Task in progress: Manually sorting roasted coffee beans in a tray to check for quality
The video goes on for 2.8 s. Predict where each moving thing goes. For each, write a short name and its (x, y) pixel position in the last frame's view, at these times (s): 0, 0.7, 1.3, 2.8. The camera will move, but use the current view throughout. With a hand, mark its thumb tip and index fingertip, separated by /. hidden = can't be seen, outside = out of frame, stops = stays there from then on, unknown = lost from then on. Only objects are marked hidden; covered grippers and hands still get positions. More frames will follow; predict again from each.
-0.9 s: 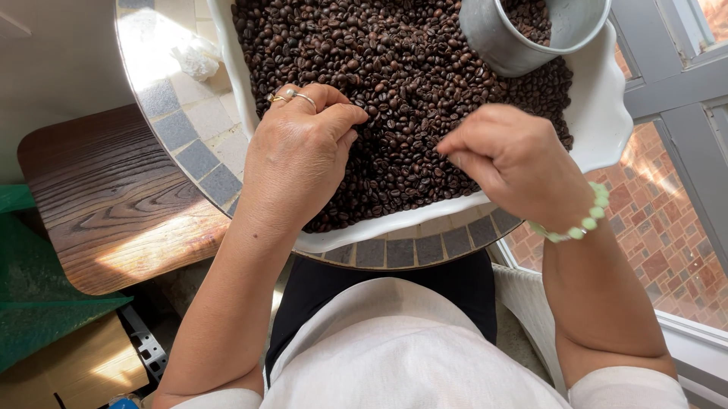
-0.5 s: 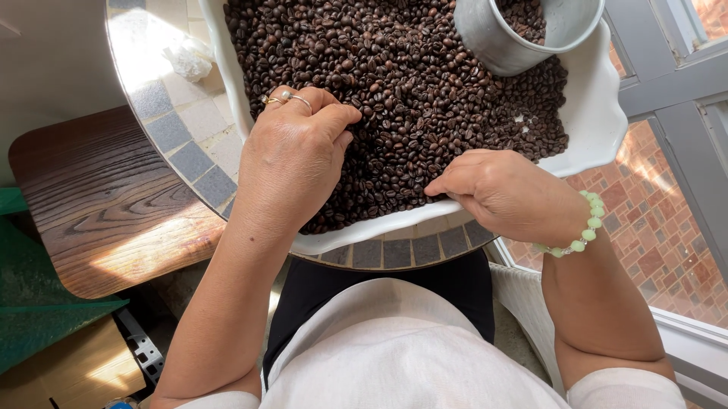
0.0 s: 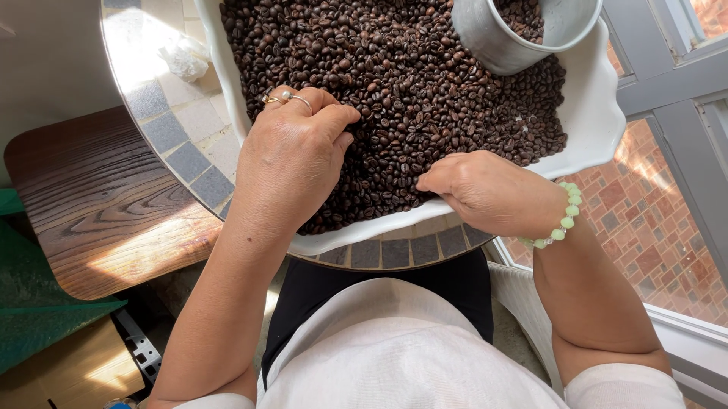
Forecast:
handful of roasted coffee beans: hidden (408, 180) (389, 108) (389, 132)
left hand: (342, 132)/(353, 117) (408, 209)/(387, 191) (357, 176)/(377, 160) (422, 200)/(380, 193)
right hand: (435, 189)/(428, 201) (431, 188)/(434, 200) (464, 125)/(433, 121) (436, 169)/(421, 175)

